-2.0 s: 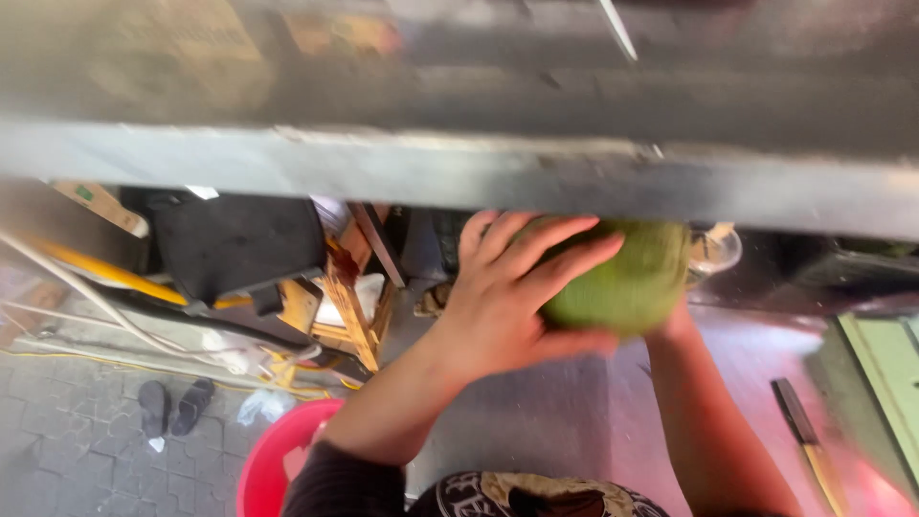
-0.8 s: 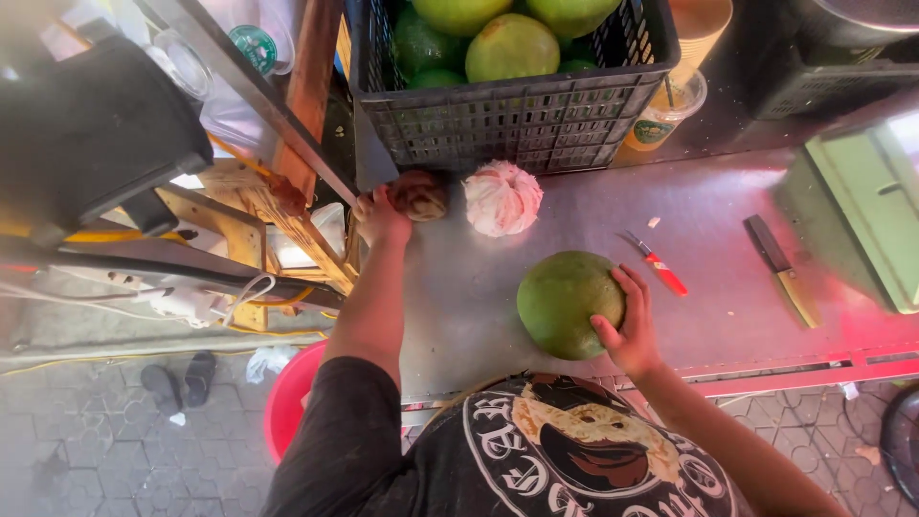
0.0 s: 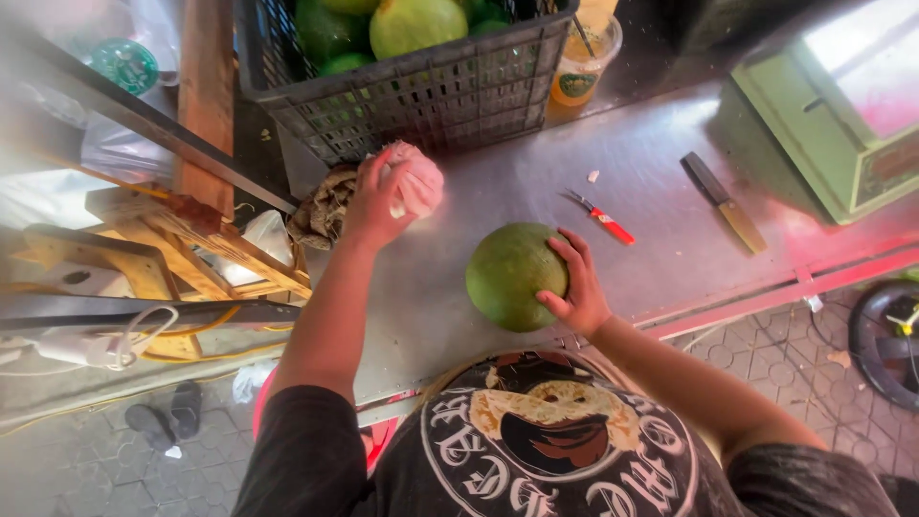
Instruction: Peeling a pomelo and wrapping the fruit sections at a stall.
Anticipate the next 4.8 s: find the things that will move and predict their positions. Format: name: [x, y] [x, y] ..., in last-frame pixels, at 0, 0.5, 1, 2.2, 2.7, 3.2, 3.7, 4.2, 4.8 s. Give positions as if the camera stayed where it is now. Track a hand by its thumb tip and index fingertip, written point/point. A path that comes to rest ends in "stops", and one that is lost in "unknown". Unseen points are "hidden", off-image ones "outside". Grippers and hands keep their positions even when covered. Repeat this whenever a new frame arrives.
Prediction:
green pomelo: [517, 276] [495, 257] [514, 277] [539, 246] [533, 234] [537, 235] [541, 232] [546, 235] [525, 232]
peeled pink pomelo: [408, 181] [421, 166] stops
large wooden-handled knife: [724, 203] [724, 203] [724, 203] [724, 203] [699, 188] [624, 220] [606, 202] [608, 233] [586, 230]
small red-handled knife: [600, 217] [600, 217] [600, 217] [641, 185] [652, 160] stops
small pale pith scrap: [593, 175] [575, 162] hidden hidden hidden hidden hidden hidden hidden
left hand: [415, 212]/[408, 162] [520, 300]/[485, 218] [508, 260]/[485, 230] [550, 291]/[523, 207] [543, 274]/[523, 185] [567, 277]/[530, 179] [566, 266]/[531, 182] [567, 262]/[540, 176] [545, 261]/[514, 179]
right hand: [539, 291]/[555, 237] [570, 168]/[566, 148] [543, 215]/[551, 207] [650, 206]/[667, 193] [678, 225]/[687, 210] [609, 276]/[619, 259] [598, 263]/[600, 250] [584, 271]/[592, 260] [566, 266]/[574, 257]

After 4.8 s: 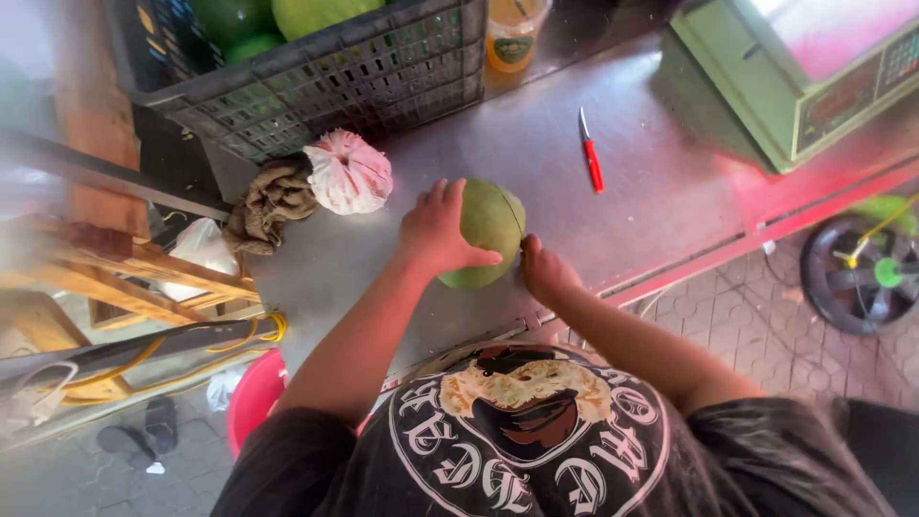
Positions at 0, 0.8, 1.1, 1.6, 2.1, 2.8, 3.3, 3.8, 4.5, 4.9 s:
green pomelo: [472, 233] [450, 202] [439, 224] [430, 252] [449, 237] [465, 231] [462, 231] [463, 225] [456, 224] [460, 231]
large wooden-handled knife: [521, 234] [501, 187] [494, 210] [476, 198] [516, 209] [505, 248] [499, 231] [504, 216] [515, 229] [498, 215]
round pomelo rind cap: hidden [484, 162] [489, 176] [547, 155] stops
left hand: [494, 261]/[457, 178] [454, 197]/[432, 153] [439, 223]/[413, 172] [425, 278]/[394, 213] [437, 218]/[430, 184] [503, 264]/[438, 188] [507, 252]/[444, 193] [506, 246]/[445, 195] [490, 244]/[427, 179] [491, 252]/[434, 197]
right hand: [524, 259]/[532, 249] [503, 204]/[511, 190] [502, 222]/[508, 213] [477, 229]/[490, 230] [530, 211]/[527, 220] [519, 264]/[537, 262] [515, 239]/[535, 239] [517, 224]/[535, 229] [527, 245]/[539, 233] [526, 235]/[526, 219]

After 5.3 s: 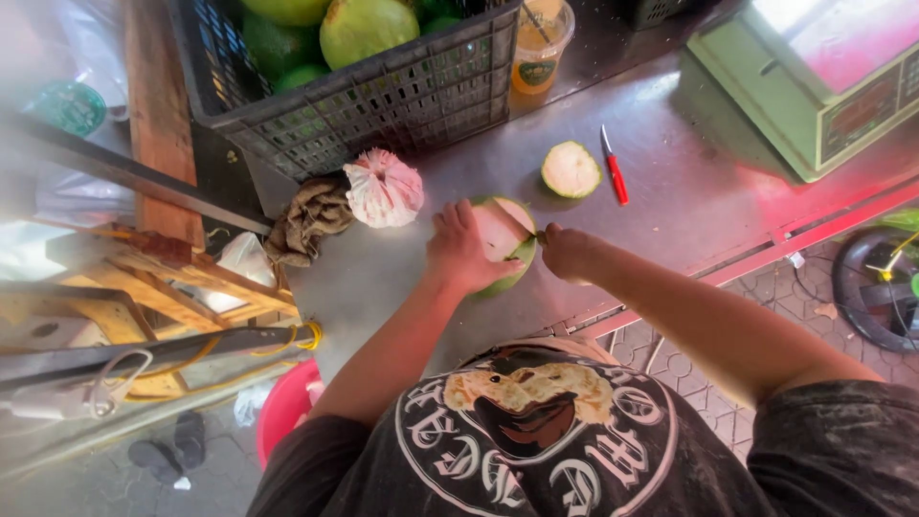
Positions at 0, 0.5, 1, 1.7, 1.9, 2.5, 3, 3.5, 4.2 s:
green pomelo: [488, 244] [480, 249] [493, 257] [493, 258] [493, 256] [494, 254] [487, 266] stops
large wooden-handled knife: [530, 233] [526, 264] [539, 261] [520, 254] [530, 253] [544, 280] [525, 272] [523, 257] [535, 271]
pomelo rind strip: hidden [544, 216] [579, 233] stops
pomelo rind strip: hidden hidden hidden hidden hidden [534, 211] [524, 181] stops
left hand: [518, 268]/[462, 203] [505, 269]/[449, 205] [523, 297]/[462, 206] [523, 297]/[465, 223] [525, 298]/[464, 222] [522, 290]/[453, 214] [515, 291]/[444, 224] stops
right hand: [552, 260]/[554, 250] [532, 270]/[535, 264] [562, 282]/[564, 272] [534, 270]/[550, 262] [538, 266]/[551, 265] [549, 275]/[547, 303] [540, 289]/[557, 284] [532, 266]/[543, 268] [534, 263]/[542, 292]

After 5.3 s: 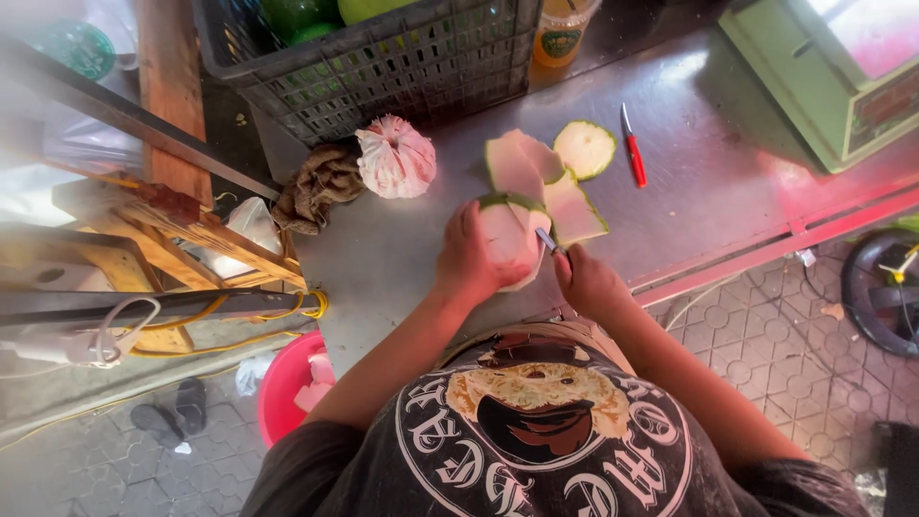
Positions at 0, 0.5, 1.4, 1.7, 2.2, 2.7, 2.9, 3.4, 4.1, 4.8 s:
green pomelo: [504, 241] [502, 235] [478, 237] [487, 246] [490, 251] [490, 248] [488, 247] [489, 245] [485, 260] [498, 265]
large wooden-handled knife: [547, 240] [546, 246] [561, 250] [529, 250] [527, 245] [530, 232] [534, 249] [527, 266] [548, 232] [528, 259]
pomelo rind strip: hidden hidden hidden hidden hidden hidden hidden [517, 201] [543, 162] [541, 183]
left hand: [523, 266]/[474, 199] [525, 265]/[468, 201] [473, 264]/[459, 182] [513, 278]/[465, 193] [518, 268]/[466, 206] [517, 269]/[464, 212] [515, 269]/[461, 210] [511, 266]/[460, 211] [483, 296]/[485, 209] [522, 283]/[467, 229]
right hand: [551, 252]/[566, 252] [549, 232]/[549, 258] [571, 267]/[560, 295] [556, 275]/[565, 272] [538, 261]/[553, 259] [537, 239]/[539, 255] [537, 247]/[537, 270] [531, 258]/[531, 292] [563, 250]/[558, 279] [540, 271]/[558, 269]

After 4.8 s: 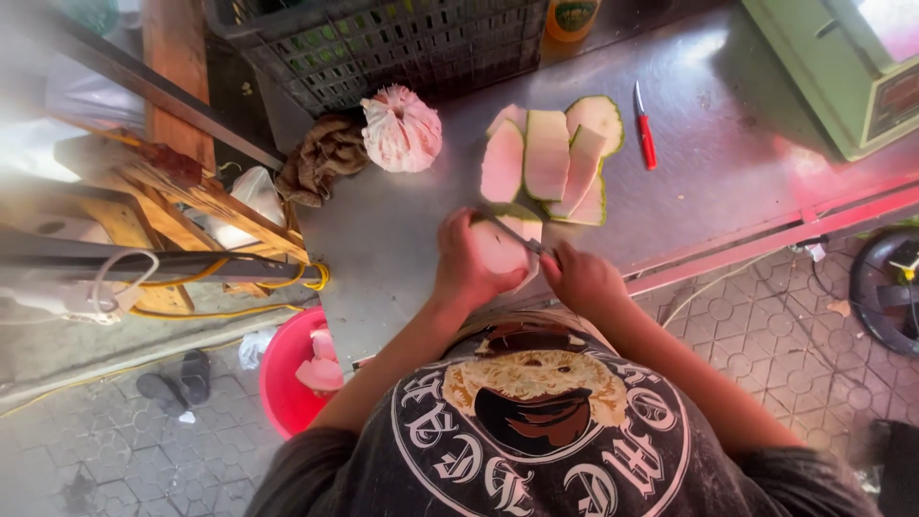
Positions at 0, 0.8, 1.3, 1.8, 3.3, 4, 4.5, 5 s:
green pomelo: [497, 248] [489, 252] [473, 230] [492, 260] hidden [474, 283] stops
large wooden-handled knife: [528, 244] [534, 273] [530, 261] [642, 198] [189, 474] [640, 157] [614, 175] [428, 242]
round pomelo rind cap: [595, 124] [595, 124] [595, 124] [595, 124] [595, 124] [595, 124] [580, 158] [367, 252]
pomelo rind strip: [546, 154] [546, 154] [546, 154] [546, 154] outside hidden hidden hidden
left hand: [520, 268]/[468, 210] [513, 268]/[460, 208] [473, 231]/[450, 185] [490, 263]/[467, 205] [213, 506]/outside [483, 254]/[469, 207] [557, 187]/[558, 152] [332, 304]/[307, 281]
right hand: [539, 257]/[558, 256] [543, 266]/[542, 299] [548, 266]/[544, 298] [617, 224]/[611, 241] [224, 476]/[197, 455] [599, 176]/[622, 177] [590, 193]/[606, 186] [375, 269]/[395, 256]

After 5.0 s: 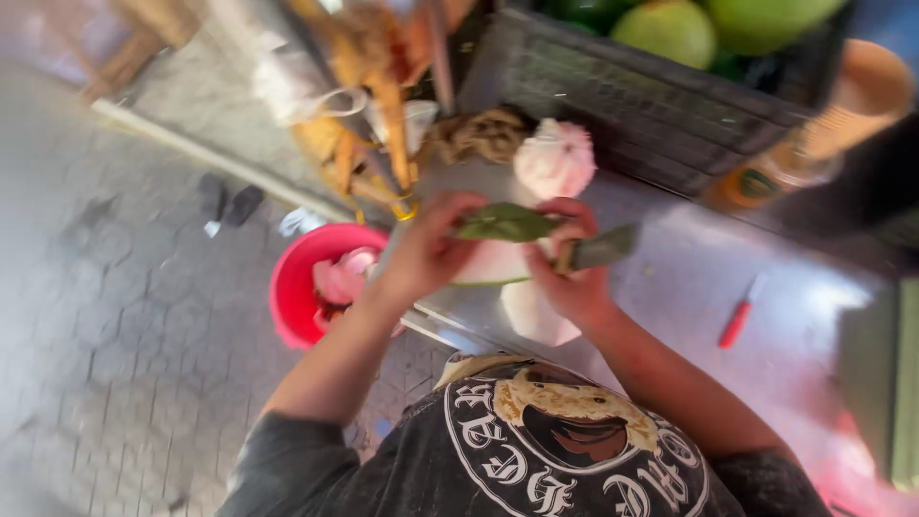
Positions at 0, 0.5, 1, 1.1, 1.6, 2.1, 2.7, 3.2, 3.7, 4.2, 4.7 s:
green pomelo: [540, 307] [540, 307] [535, 308] [553, 301] [605, 293] [612, 292] [617, 296] [605, 281] [598, 249] [588, 290] [588, 297]
large wooden-handled knife: [592, 251] [442, 248] [589, 297] [612, 305] [642, 309] [628, 295] [631, 330] [598, 350] [603, 333] stops
round pomelo rind cap: [504, 224] [408, 246] [341, 262] stops
pomelo rind strip: hidden hidden hidden hidden hidden hidden hidden [827, 312] [814, 340] stops
left hand: [481, 239]/[486, 207] [354, 304]/[290, 266] [538, 314]/[510, 282] [554, 305]/[529, 276] [616, 325]/[601, 226] [615, 326]/[609, 250] [612, 331]/[616, 249] [598, 304]/[604, 230] [590, 251]/[600, 208] [576, 329]/[606, 268] [600, 321]/[600, 262]
right hand: [530, 239]/[559, 242] [420, 267]/[427, 237] [574, 317]/[579, 310] [584, 318]/[589, 310] [644, 336]/[651, 331] [627, 318]/[637, 328] [634, 331]/[619, 354] [605, 359]/[582, 375] [610, 350]/[587, 365] [607, 352]/[609, 356] [601, 339]/[602, 348]

